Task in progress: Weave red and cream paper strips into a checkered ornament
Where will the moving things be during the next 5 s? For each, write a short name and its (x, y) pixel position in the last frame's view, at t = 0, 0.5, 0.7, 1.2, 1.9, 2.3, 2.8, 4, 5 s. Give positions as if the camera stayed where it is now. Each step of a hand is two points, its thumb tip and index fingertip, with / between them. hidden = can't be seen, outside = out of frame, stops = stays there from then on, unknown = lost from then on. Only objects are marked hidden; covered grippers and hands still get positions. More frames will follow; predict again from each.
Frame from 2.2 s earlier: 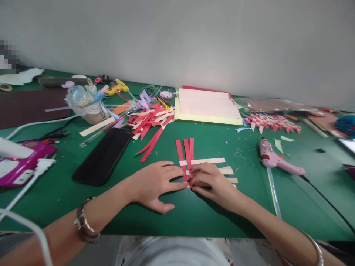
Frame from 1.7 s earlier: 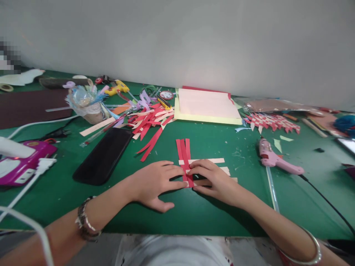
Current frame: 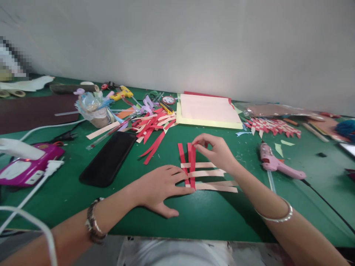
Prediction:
folded cream paper strip: (207, 173) (196, 163) (198, 159) (180, 160) (177, 165) (192, 161) (214, 175) stops
right hand: (196, 146)/(192, 146) (191, 149)/(190, 151) (189, 151)/(191, 154) (192, 152)/(194, 153) (192, 153)/(195, 154) (192, 152)/(194, 154) (193, 154)/(189, 151) (188, 148)/(190, 148) (210, 123)/(207, 121)

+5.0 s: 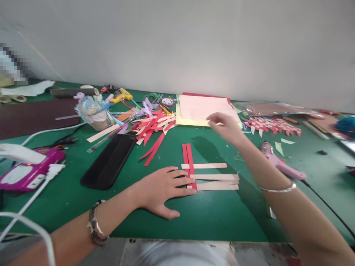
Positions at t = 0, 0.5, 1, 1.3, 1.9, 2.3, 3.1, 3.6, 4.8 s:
folded cream paper strip: (212, 177) (211, 177) (210, 176) (210, 176) (210, 176) (210, 176) (207, 177) (206, 179) (207, 182)
right hand: (208, 123)/(205, 122) (202, 191)/(196, 185) (205, 188)/(203, 188) (204, 188)/(204, 184) (205, 190)/(209, 189) (206, 184)/(202, 182) (195, 174)/(201, 179) (199, 175)/(201, 184) (197, 179)/(203, 186)

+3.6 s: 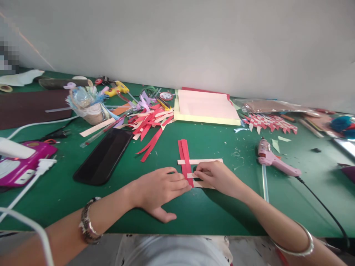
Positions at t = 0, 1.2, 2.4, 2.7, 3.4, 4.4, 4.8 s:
folded cream paper strip: (200, 161) (200, 161) (198, 164) (199, 164) (200, 167) (201, 171) (199, 168)
right hand: (197, 171)/(199, 180) (195, 175)/(201, 182) (198, 163)/(198, 166) (198, 163)/(196, 166) (199, 170)/(193, 165) (210, 174)/(205, 176) (209, 168)/(203, 170)

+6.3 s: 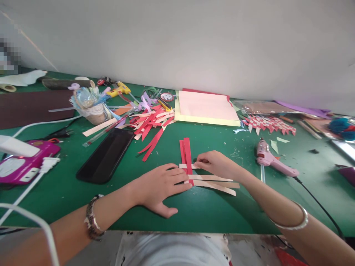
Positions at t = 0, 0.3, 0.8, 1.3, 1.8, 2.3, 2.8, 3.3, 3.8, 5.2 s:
folded cream paper strip: (197, 166) (199, 168) (200, 171) (203, 171) (206, 171) (206, 172) (206, 172) (207, 172) (208, 172) (205, 169)
left hand: (177, 211)/(193, 189) (177, 211)/(192, 189) (177, 212)/(192, 189) (177, 211)/(192, 188) (188, 191)/(192, 169) (188, 186)/(184, 180) (186, 186)/(185, 183) (186, 187)/(187, 183) (187, 187)/(187, 185) (187, 186)/(187, 187)
right hand: (195, 163)/(201, 171) (195, 167)/(201, 173) (197, 170)/(203, 176) (204, 168)/(205, 168) (195, 188)/(190, 172) (193, 187)/(191, 176) (196, 186)/(193, 180) (196, 187)/(193, 181) (195, 186)/(194, 180) (198, 173)/(202, 181)

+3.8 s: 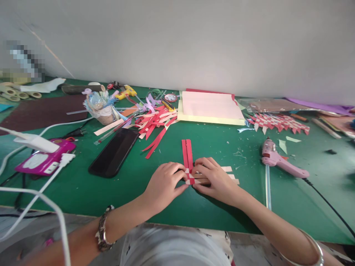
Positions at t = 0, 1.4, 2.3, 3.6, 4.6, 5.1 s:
left hand: (187, 184)/(187, 182) (187, 182)/(187, 183) (189, 186)/(186, 183) (190, 182)/(187, 181) (190, 181)/(187, 181) (191, 183)/(190, 173)
right hand: (195, 183)/(193, 178) (198, 170)/(202, 178) (195, 175)/(198, 180) (198, 174)/(211, 184) (203, 169)/(204, 171) (201, 170)/(205, 177)

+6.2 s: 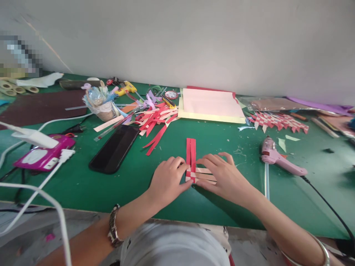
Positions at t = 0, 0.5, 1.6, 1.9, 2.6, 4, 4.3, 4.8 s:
red paper strip: hidden hidden hidden hidden hidden (185, 141) (200, 134) (196, 139)
left hand: (190, 178)/(189, 171) (193, 181)/(190, 171) (190, 186)/(192, 180) (189, 189)/(195, 180) (188, 187)/(193, 181) (183, 143)/(182, 140) (183, 136)/(183, 147) (192, 140)/(202, 154)
right hand: (198, 179)/(199, 170) (198, 182)/(198, 178) (211, 176)/(207, 177) (216, 175)/(213, 173) (234, 158)/(222, 159) (190, 145)/(182, 148) (205, 137)/(201, 134) (204, 134)/(201, 139)

